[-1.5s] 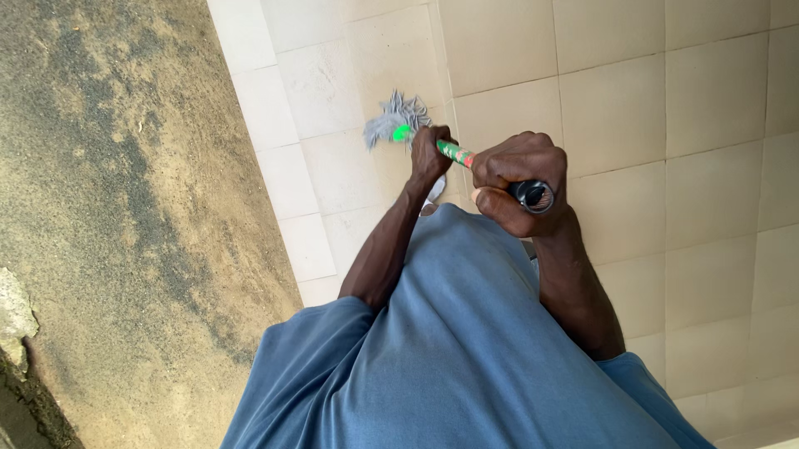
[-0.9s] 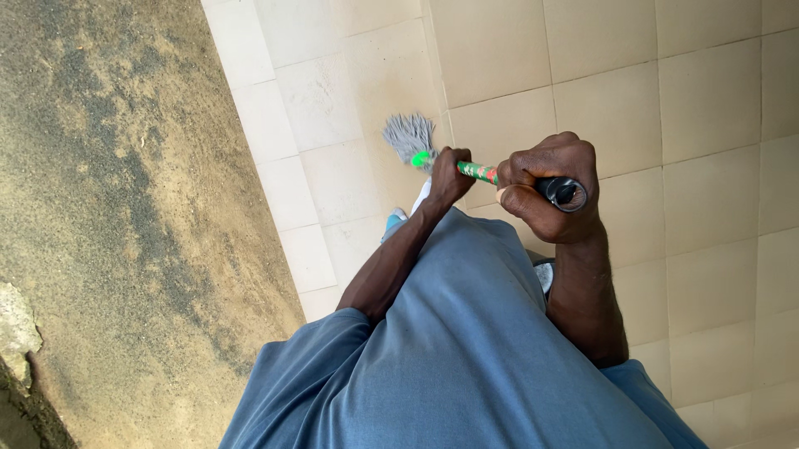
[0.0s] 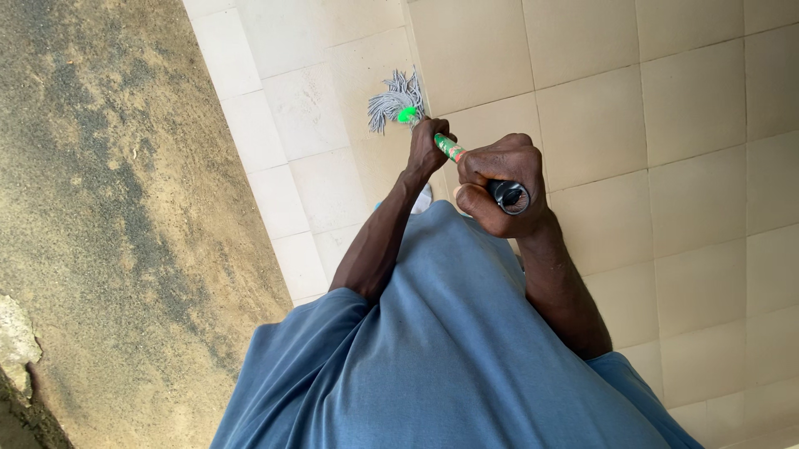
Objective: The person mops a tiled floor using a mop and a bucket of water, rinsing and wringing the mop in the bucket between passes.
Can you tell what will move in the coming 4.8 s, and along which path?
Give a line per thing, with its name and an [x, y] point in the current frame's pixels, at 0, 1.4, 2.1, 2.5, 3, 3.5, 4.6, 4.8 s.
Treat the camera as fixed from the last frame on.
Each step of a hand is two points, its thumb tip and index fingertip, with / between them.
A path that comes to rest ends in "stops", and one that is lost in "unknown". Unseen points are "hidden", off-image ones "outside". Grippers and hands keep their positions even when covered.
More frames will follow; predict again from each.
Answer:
string mop with green floral handle: [442, 142] [406, 71] [392, 77] [373, 59] [351, 36] [351, 70] [300, 34] [321, 47]
left hand: [452, 138]/[440, 140] [425, 85]/[416, 85] [417, 108]/[405, 103] [399, 90]/[392, 88] [378, 53]/[369, 54] [386, 94]/[373, 98] [360, 58]/[348, 62] [384, 70]/[371, 76]
right hand: [465, 191]/[498, 191] [403, 104]/[437, 94] [383, 54]/[421, 52] [352, 62]/[389, 48] [336, 72]/[365, 52] [333, 49]/[363, 42] [271, 28]/[277, 21] [405, 35]/[406, 11]

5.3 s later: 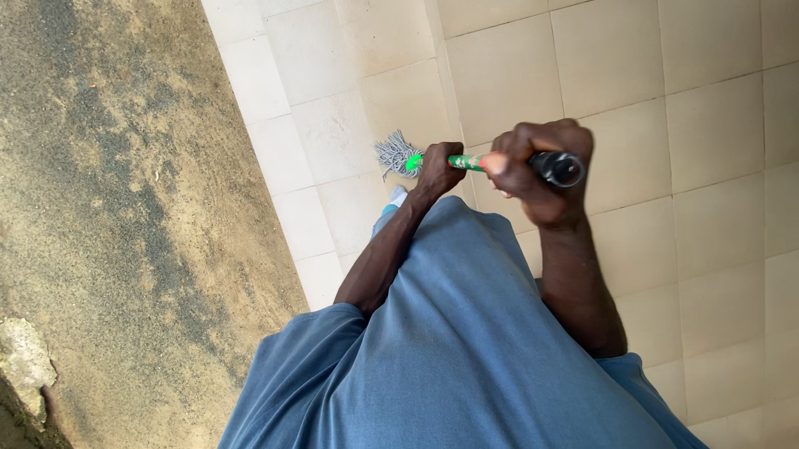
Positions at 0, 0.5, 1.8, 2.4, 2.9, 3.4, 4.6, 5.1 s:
string mop with green floral handle: [457, 162] [432, 146] [341, 103] [325, 140] [289, 214] [324, 345] outside outside
left hand: [461, 162]/[455, 162] [445, 146]/[440, 144] [360, 104]/[352, 123] [346, 124]/[350, 152] [309, 181]/[300, 214] [323, 431]/[312, 392] [456, 444]/[448, 438] [487, 413]/[484, 426]
right hand: [499, 157]/[531, 177] [438, 185]/[480, 199] [382, 146]/[376, 106] [382, 187]/[358, 153] [362, 221]/[354, 211] [350, 367]/[349, 341] outside outside

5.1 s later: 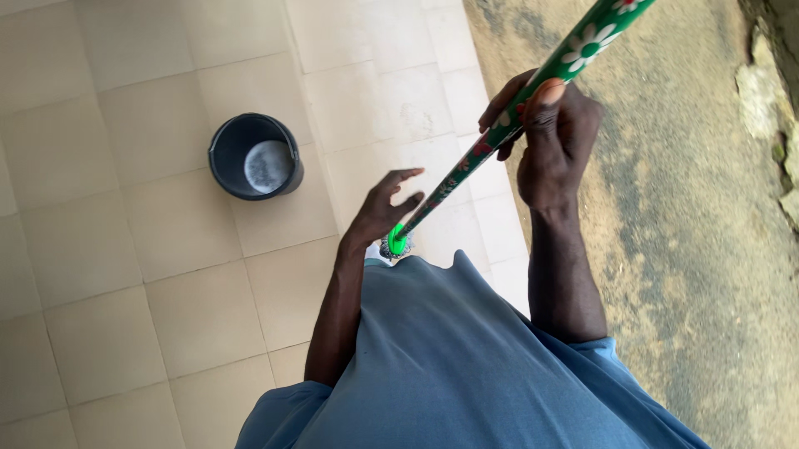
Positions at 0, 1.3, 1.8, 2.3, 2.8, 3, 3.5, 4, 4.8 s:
string mop with green floral handle: [484, 147] [200, 18] outside outside [165, 47] [201, 71] [255, 107] [234, 92] [228, 95]
left hand: [424, 194]/[422, 171] [205, 35]/[198, 27] [164, 20]/[146, 7] [132, 21]/[111, 4] [149, 115]/[161, 110] [176, 126]/[190, 120] [216, 149]/[227, 147] [212, 147]/[223, 145] [214, 151]/[225, 152]
right hand: [548, 99]/[501, 101] [202, 18]/outside outside/[153, 1] outside [145, 55]/[165, 62] [183, 83]/[193, 86] [233, 130]/[242, 130] [221, 98]/[229, 99] [214, 101]/[223, 101]

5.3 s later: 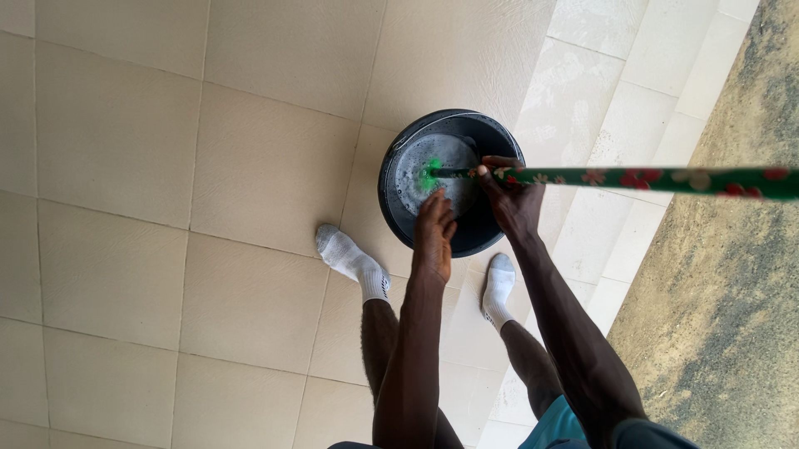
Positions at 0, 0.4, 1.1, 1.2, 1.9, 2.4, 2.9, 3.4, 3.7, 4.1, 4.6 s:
string mop with green floral handle: [549, 177] [547, 255] [577, 290] [569, 288] [547, 294] [559, 304] [539, 332] [537, 342] [534, 345] [524, 341] [532, 341]
left hand: [437, 198]/[438, 190] [452, 185]/[464, 184] [459, 179]/[451, 173] [448, 181]/[444, 175] [400, 183]/[406, 178] [418, 186]/[420, 190] [446, 174]/[487, 184] [477, 189]/[484, 179] [471, 193]/[473, 191] [457, 211]/[465, 215] [493, 219]/[489, 213]
right hand: [479, 169]/[485, 159] [480, 253]/[483, 234] [508, 236]/[495, 207] [493, 225]/[484, 203] [465, 200]/[461, 186] [472, 201]/[463, 185] [514, 255]/[491, 243] [524, 252]/[486, 265] [500, 194]/[475, 197] [476, 149]/[436, 153] [441, 171]/[449, 161]

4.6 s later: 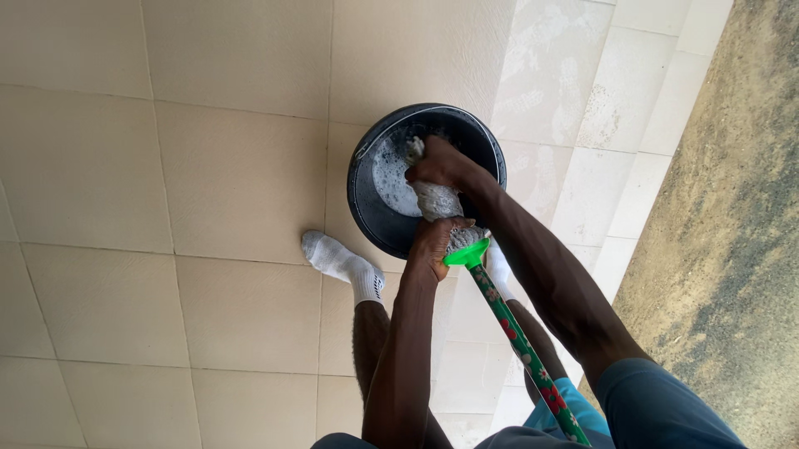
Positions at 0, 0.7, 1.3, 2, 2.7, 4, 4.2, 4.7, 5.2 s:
string mop with green floral handle: [522, 347] [521, 352] [521, 356] [523, 362] [531, 350] outside outside outside outside
left hand: [470, 223]/[467, 214] [470, 222]/[453, 210] [473, 231]/[445, 200] [471, 234]/[435, 210] [467, 227]/[431, 184] outside outside outside outside
right hand: [411, 174]/[419, 160] [413, 175]/[416, 171] [419, 173]/[428, 176] [411, 179]/[423, 171] [462, 242]/[471, 205] outside outside outside outside

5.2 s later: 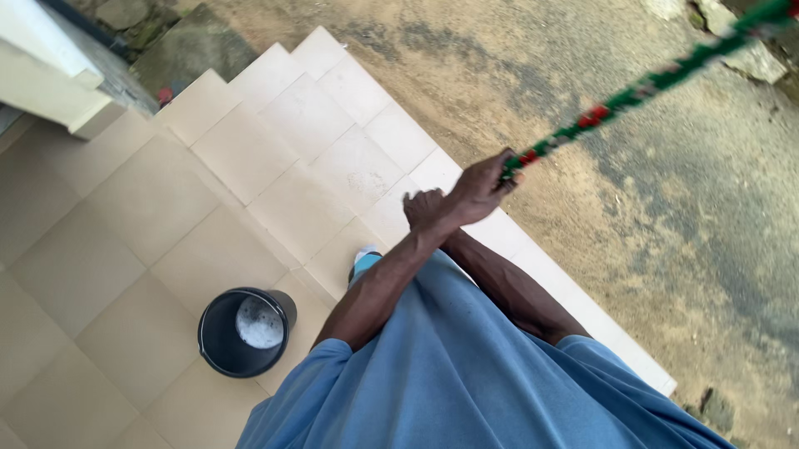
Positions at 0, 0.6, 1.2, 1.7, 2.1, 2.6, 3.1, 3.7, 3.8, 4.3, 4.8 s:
string mop with green floral handle: [524, 160] [460, 142] [460, 175] [483, 225] [511, 290] [566, 403] outside outside outside outside outside
left hand: [523, 178]/[513, 170] [463, 157]/[452, 158] [448, 199]/[437, 193] [478, 241]/[470, 237] [494, 288]/[486, 281] [525, 361]/[531, 352] outside outside outside outside outside
right hand: [409, 229]/[409, 226] [483, 173]/[482, 165] [528, 99]/[513, 138] [510, 186]/[503, 211] [597, 303]/[579, 324] outside outside outside outside outside outside

